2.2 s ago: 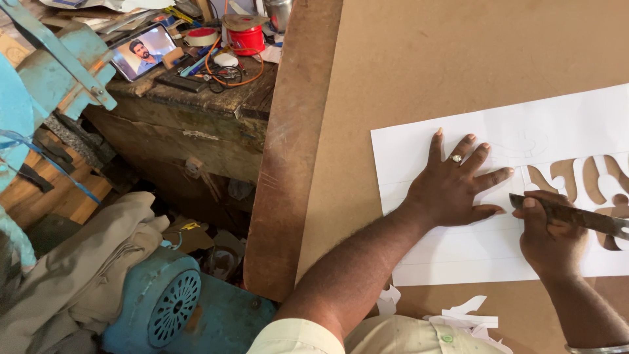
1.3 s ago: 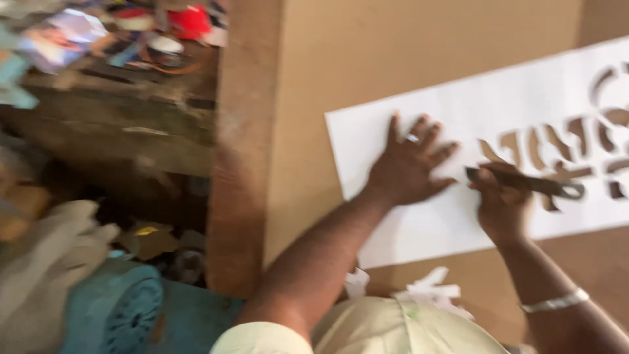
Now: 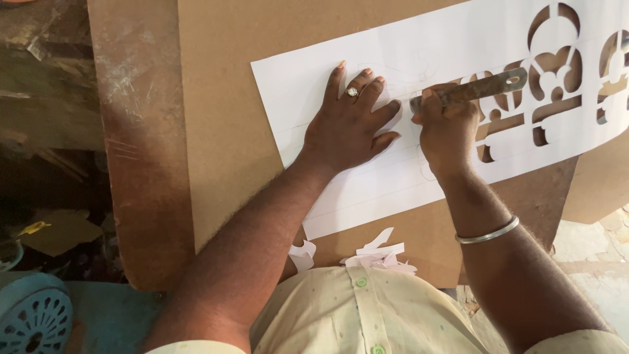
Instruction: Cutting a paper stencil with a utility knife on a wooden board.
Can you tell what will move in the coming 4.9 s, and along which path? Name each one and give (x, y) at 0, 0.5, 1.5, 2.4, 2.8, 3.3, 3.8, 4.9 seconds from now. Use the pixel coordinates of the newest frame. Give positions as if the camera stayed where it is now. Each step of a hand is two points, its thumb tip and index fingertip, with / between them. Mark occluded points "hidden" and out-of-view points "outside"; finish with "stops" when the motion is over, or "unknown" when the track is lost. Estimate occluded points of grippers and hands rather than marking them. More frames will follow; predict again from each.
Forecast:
metal utility knife: (470, 90) (468, 82) (462, 86) (457, 100) (455, 106) (452, 116) (460, 114) (453, 120)
white paper stencil sheet: (462, 110) (462, 109) (457, 108) (457, 110) (460, 111) (461, 112) (426, 114) (433, 113)
right hand: (430, 93)/(425, 98) (431, 92)/(424, 97) (424, 97)/(421, 101) (420, 115)/(421, 121) (423, 121)/(422, 126) (423, 137)/(423, 136) (428, 117)/(428, 127) (416, 130)/(412, 125)

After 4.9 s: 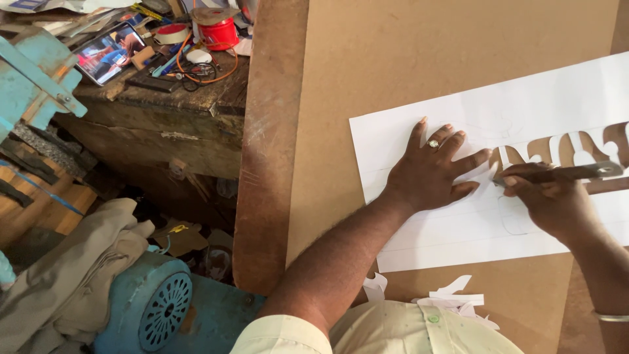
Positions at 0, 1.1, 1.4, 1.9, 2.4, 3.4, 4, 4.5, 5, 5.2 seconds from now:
metal utility knife: (558, 174) (569, 196) (571, 202) (587, 235) (573, 238) (580, 180) (574, 179) (569, 170) (588, 197) (595, 204)
white paper stencil sheet: (531, 165) (531, 166) (534, 168) (564, 170) (577, 176) (561, 175) (560, 174) (553, 172) (558, 173) (561, 173)
left hand: (477, 188)/(485, 153) (479, 195)/(484, 161) (477, 197)/(484, 163) (470, 185)/(484, 155) (477, 174)/(493, 145) (496, 190)/(494, 160) (496, 190)/(493, 159) (494, 188)/(492, 160) (493, 194)/(493, 159) (496, 201)/(504, 167)
right hand: (511, 180)/(507, 174) (514, 186)/(512, 181) (522, 194)/(517, 188) (539, 216)/(536, 208) (529, 215)/(527, 208) (536, 170)/(527, 174) (533, 168)/(526, 172) (526, 167)/(521, 171) (536, 181)/(532, 179) (542, 187)/(539, 186)

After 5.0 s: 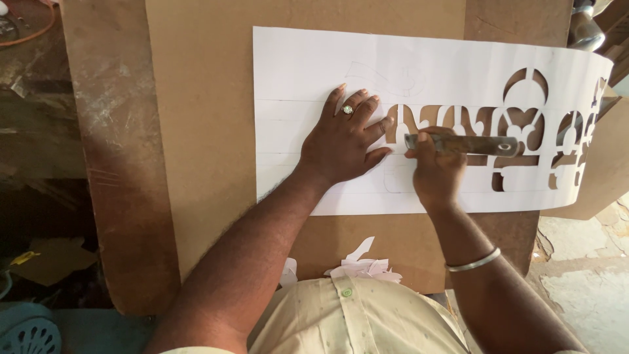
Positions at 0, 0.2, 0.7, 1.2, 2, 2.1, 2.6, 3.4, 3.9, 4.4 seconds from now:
metal utility knife: (462, 144) (468, 149) (467, 155) (449, 132) (443, 122) (439, 117) (437, 119) (431, 125) (432, 124) (426, 121)
white paper stencil sheet: (439, 125) (441, 125) (439, 125) (425, 127) (420, 125) (421, 126) (416, 129) (415, 129) (409, 126) (409, 126)
left hand: (390, 153)/(386, 119) (393, 160)/(396, 125) (391, 151)/(390, 112) (385, 144)/(392, 111) (386, 138)/(393, 100) (387, 137)/(392, 101) (389, 134)/(394, 104) (388, 135)/(390, 103) stops
right hand: (422, 135)/(419, 134) (428, 140)/(425, 139) (429, 147)/(424, 145) (412, 138)/(409, 139) (407, 130)/(405, 134) (406, 130)/(405, 133) (403, 132)/(405, 139) (403, 141)/(403, 141) (395, 132)/(394, 135) (392, 131)/(390, 137)

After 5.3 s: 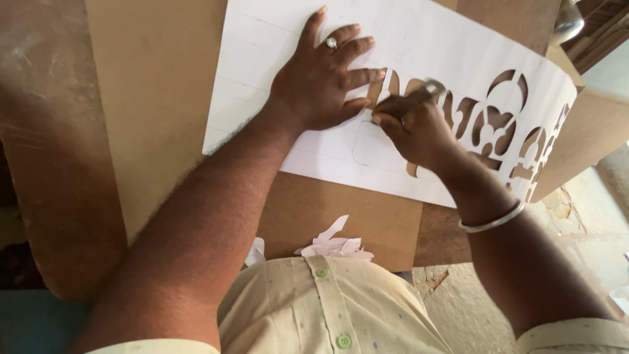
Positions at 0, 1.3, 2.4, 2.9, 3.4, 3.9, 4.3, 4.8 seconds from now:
metal utility knife: (408, 103) (449, 119) (446, 106) (445, 107) (438, 120) (458, 175) (405, 162) (397, 144)
white paper stencil sheet: (398, 96) (392, 87) (392, 86) (391, 86) (387, 87) (374, 70) (371, 45) (360, 55)
left hand: (368, 106)/(377, 77) (344, 104)/(339, 63) (338, 104)/(337, 65) (338, 104)/(337, 64) (341, 106)/(338, 66) (336, 109)/(326, 66) (333, 116)/(313, 66) (328, 153)/(310, 117)
right hand: (379, 117)/(377, 116) (413, 111)/(406, 116) (408, 109)/(404, 115) (406, 114)/(401, 123) (406, 125)/(399, 129) (430, 158)/(431, 149) (392, 138)/(389, 119) (391, 123)/(389, 98)

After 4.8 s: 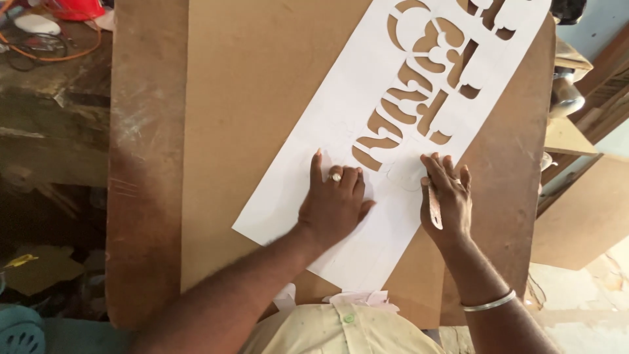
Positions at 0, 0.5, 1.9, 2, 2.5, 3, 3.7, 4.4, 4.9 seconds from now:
metal utility knife: (432, 199) (460, 191) (478, 148) (479, 147) (477, 147) (476, 137) (469, 141) (463, 149) (458, 155)
white paper stencil sheet: (401, 123) (406, 145) (404, 162) (404, 162) (403, 161) (400, 161) stops
left hand: (370, 203)/(356, 171) (393, 174)/(397, 138) (400, 171)/(404, 137) (399, 171)/(403, 137) (400, 171)/(403, 137) (398, 170)/(402, 138) (396, 171)/(399, 137) stops
right hand: (427, 179)/(425, 158) (449, 183)/(446, 167) (449, 139)/(438, 146) (449, 138)/(438, 146) (448, 138)/(437, 145) (446, 139)/(437, 145) (440, 145)/(429, 150) (433, 149)/(423, 158) (429, 155)/(419, 164)

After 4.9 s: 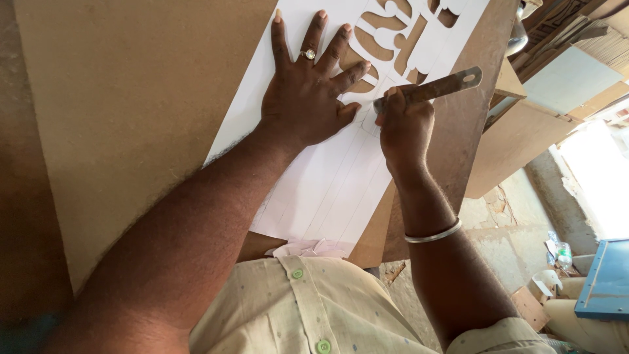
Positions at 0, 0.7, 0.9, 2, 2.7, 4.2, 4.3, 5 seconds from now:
metal utility knife: (429, 90) (421, 98) (430, 105) (454, 85) (450, 82) (439, 97) (438, 100) (433, 104)
right hand: (396, 92)/(384, 102) (388, 100)/(380, 108) (393, 103)/(383, 112) (422, 76)/(407, 86) (418, 84)/(406, 94) (405, 99)/(394, 110) (404, 102)/(392, 113) (400, 105)/(389, 116)

